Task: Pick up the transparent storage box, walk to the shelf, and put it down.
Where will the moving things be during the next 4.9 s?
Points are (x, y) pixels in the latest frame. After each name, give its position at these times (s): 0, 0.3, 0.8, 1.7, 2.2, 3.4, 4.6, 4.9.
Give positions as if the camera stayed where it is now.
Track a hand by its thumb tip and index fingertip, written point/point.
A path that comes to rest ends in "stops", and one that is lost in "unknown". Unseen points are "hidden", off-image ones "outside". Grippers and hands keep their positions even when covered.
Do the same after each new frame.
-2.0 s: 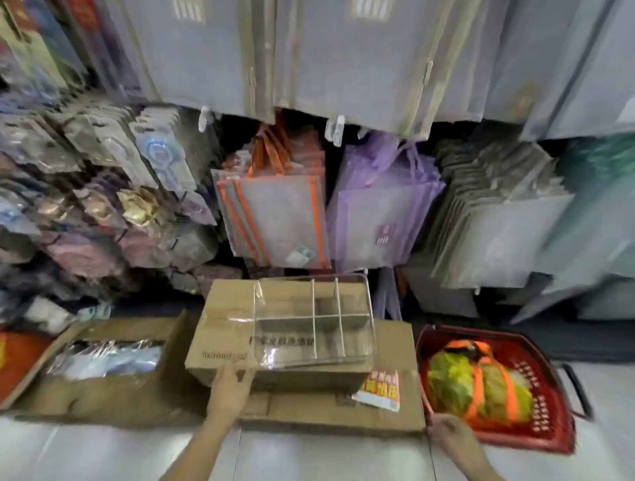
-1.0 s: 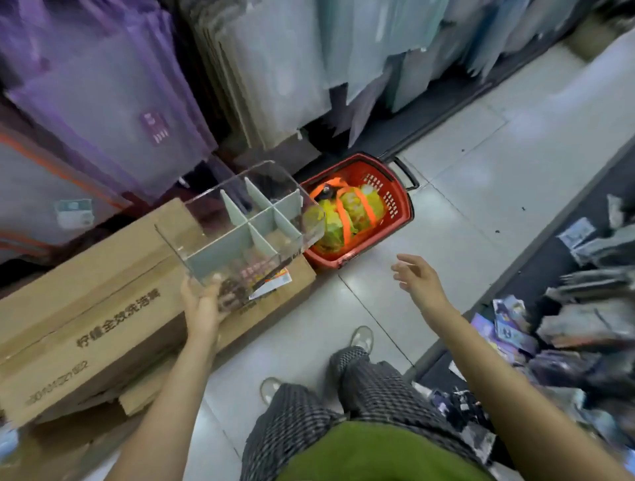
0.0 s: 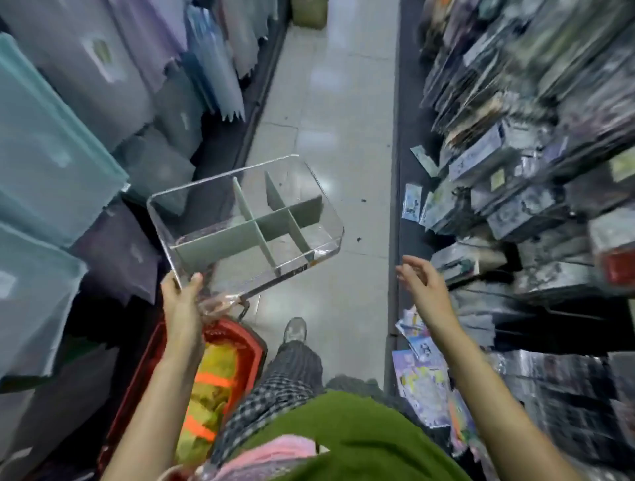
transparent storage box with dividers: (248, 233) (298, 140) (356, 33) outside outside outside outside outside
left hand: (197, 276)/(189, 265) (251, 159)/(247, 140) (323, 35)/(321, 21) outside outside outside outside outside
right hand: (402, 267)/(400, 260) (414, 184)/(413, 181) (452, 37)/(454, 38) outside outside outside outside outside

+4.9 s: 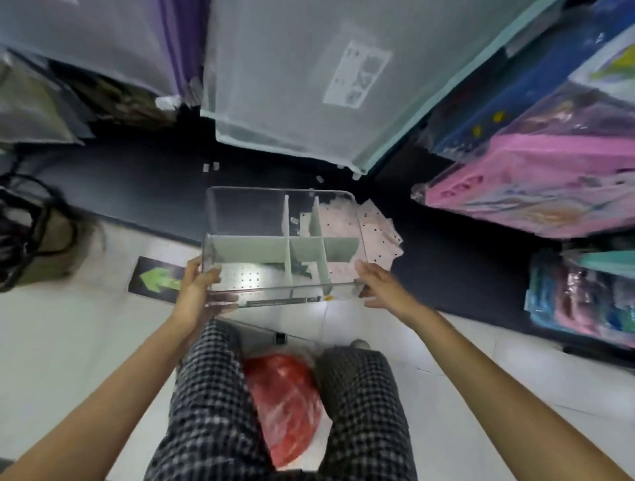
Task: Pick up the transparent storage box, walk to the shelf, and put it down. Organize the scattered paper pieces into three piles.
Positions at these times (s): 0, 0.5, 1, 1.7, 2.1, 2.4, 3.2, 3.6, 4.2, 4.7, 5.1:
transparent storage box with dividers: (285, 248) (264, 221) (249, 211) (245, 228) (251, 219) (253, 218) (272, 226) stops
loose heap of pink polka-dot bags: (357, 241) (357, 241) (357, 241) (342, 249) (343, 249) (366, 251) (383, 260) stops
small pink polka-dot bag: hidden hidden hidden hidden hidden hidden (402, 262) (335, 259) (313, 243) (314, 248) (310, 244)
small pink polka-dot bag: hidden hidden hidden hidden hidden hidden hidden hidden hidden (378, 264) (338, 261)
left hand: (219, 269)/(215, 258) (223, 224)/(223, 225) (224, 211)/(208, 212) (274, 251)/(271, 233) (277, 249)/(271, 230) (276, 249)/(271, 232) (316, 259)/(312, 238) (334, 260)/(334, 249) (323, 256)/(324, 238) (327, 260)/(331, 245) (327, 254)/(329, 238)
right hand: (354, 261)/(355, 264) (296, 234)/(299, 233) (276, 226)/(285, 222) (320, 268)/(329, 254) (295, 259)/(296, 242) (328, 252)/(328, 241) (390, 258)/(391, 255) (329, 255)/(325, 251) (377, 256)/(379, 257) (368, 251)/(372, 260) (344, 242)/(341, 243)

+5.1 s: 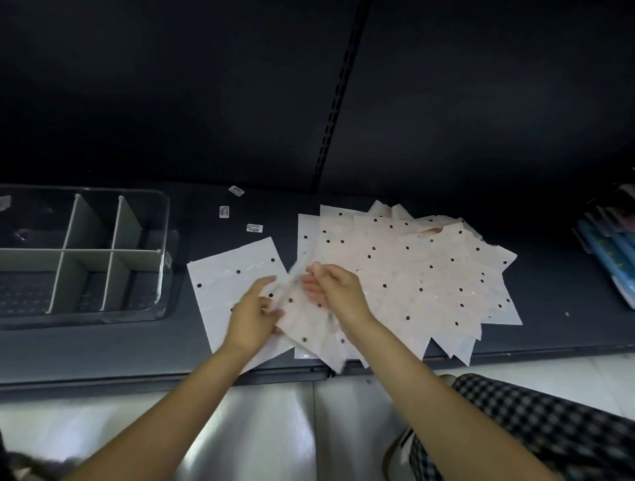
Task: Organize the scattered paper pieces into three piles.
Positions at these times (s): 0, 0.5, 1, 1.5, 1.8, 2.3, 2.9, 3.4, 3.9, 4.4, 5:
small pink polka-dot bag: (310, 317) (251, 306) (233, 299) hidden hidden hidden hidden hidden hidden hidden hidden
small pink polka-dot bag: hidden (401, 305) (313, 302) (252, 303) (256, 303) hidden hidden hidden hidden hidden hidden
small pink polka-dot bag: hidden hidden hidden hidden (333, 257) (288, 310) (291, 310) hidden hidden hidden hidden
small pink polka-dot bag: hidden hidden hidden hidden hidden hidden (425, 278) (259, 351) (269, 301) (259, 315) (254, 310)
left hand: (281, 312)/(276, 277) (209, 290)/(200, 248) (291, 270)/(292, 261) (230, 313)/(205, 269) (314, 274)/(298, 232) (270, 312)/(257, 277) (290, 299)/(289, 291) (265, 320)/(293, 299) (253, 312)/(236, 283) (254, 316)/(233, 281) (246, 313)/(238, 279)
right hand: (310, 269)/(305, 274) (397, 276)/(402, 267) (308, 252)/(298, 235) (434, 274)/(429, 279) (334, 279)/(321, 281) (407, 275)/(427, 252) (387, 266)/(385, 264) (280, 317)/(275, 256) (326, 289)/(335, 292) (305, 290)/(316, 286) (292, 286)/(308, 263)

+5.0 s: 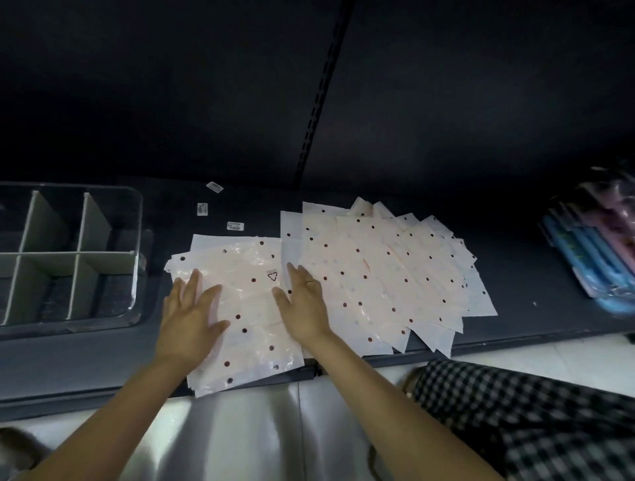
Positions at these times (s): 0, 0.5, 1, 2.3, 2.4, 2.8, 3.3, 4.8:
transparent storage box with dividers: (62, 256) (62, 256) (62, 256) (62, 256) (62, 256) outside (219, 223) (219, 223)
loose heap of pink polka-dot bags: (382, 276) (382, 276) (382, 276) (398, 272) (399, 272) (393, 271) (416, 264) (436, 266)
small pink polka-dot bag: hidden hidden (424, 276) (226, 301) (226, 301) (226, 301) (220, 300) (182, 304)
left hand: (229, 315)/(218, 279) (256, 344)/(254, 297) (262, 331)/(255, 288) (243, 304)/(238, 267) (210, 287)/(195, 247) (143, 294)/(109, 258) (289, 337)/(294, 301) (306, 340)/(295, 324)
right hand: (276, 286)/(292, 261) (400, 275)/(403, 279) (409, 252)/(409, 262) (396, 274)/(393, 271) (396, 263)/(396, 260) (290, 305)/(294, 277) (354, 304)/(349, 276) (440, 272)/(438, 276)

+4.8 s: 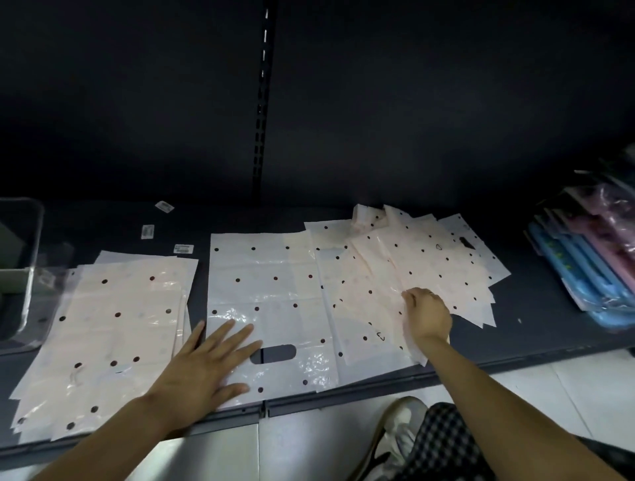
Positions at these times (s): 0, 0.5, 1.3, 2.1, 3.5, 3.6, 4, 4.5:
large pink polka-dot bag: (270, 312) (258, 374) hidden hidden hidden hidden hidden hidden
large pink polka-dot bag: (412, 283) (264, 300) (273, 308) hidden hidden hidden hidden hidden
large pink polka-dot bag: hidden hidden hidden (284, 287) (266, 308) (266, 308) (266, 308) hidden
large pink polka-dot bag: hidden hidden hidden hidden hidden hidden (431, 293) (285, 350)
left hand: (250, 379)/(245, 357) (224, 302)/(240, 311) (302, 350)/(283, 330) (275, 307)/(263, 301) (171, 352)/(150, 328) (198, 353)/(179, 338) (295, 368)/(282, 332) (242, 302)/(224, 276)
right hand: (411, 291)/(411, 295) (263, 352)/(254, 341) (405, 286)/(423, 267) (292, 341)/(275, 326) (377, 281)/(396, 260) (403, 294)/(424, 277) (384, 279)/(383, 289) (371, 281)/(374, 273)

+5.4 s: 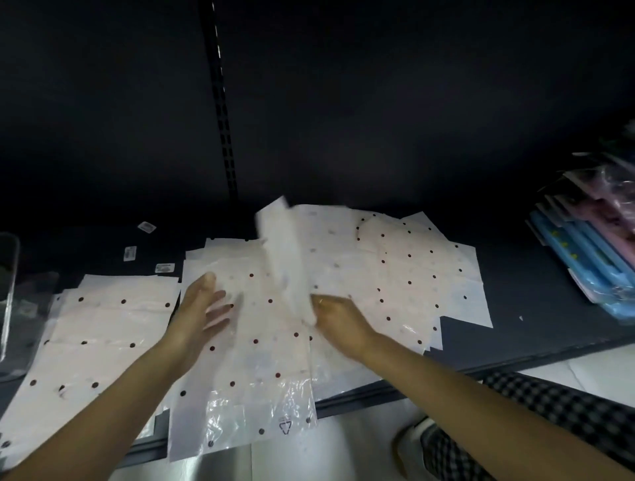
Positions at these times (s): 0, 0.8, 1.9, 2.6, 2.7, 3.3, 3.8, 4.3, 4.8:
large pink polka-dot bag: (303, 258) (241, 340) hidden hidden hidden hidden hidden hidden hidden
large pink polka-dot bag: hidden (406, 284) (250, 357) (253, 326) (252, 328) hidden hidden hidden hidden
large pink polka-dot bag: hidden hidden hidden (393, 290) (364, 288) (253, 320) (251, 325) hidden hidden
large pink polka-dot bag: hidden hidden hidden hidden hidden hidden (383, 286) (240, 339) (246, 333)
left hand: (211, 276)/(214, 272) (210, 348)/(204, 327) (184, 368)/(192, 337) (275, 364)/(264, 326) (269, 320)/(261, 303) (168, 354)/(180, 316) (42, 381)/(64, 368) (197, 369)/(198, 335) (246, 391)/(249, 342)
right hand: (321, 327)/(311, 314) (365, 281)/(368, 273) (265, 401)/(266, 401) (376, 276)/(373, 270) (335, 291)/(326, 282) (343, 309)/(355, 280) (335, 300)/(335, 296) (263, 387)/(263, 366) (392, 300)/(394, 305)

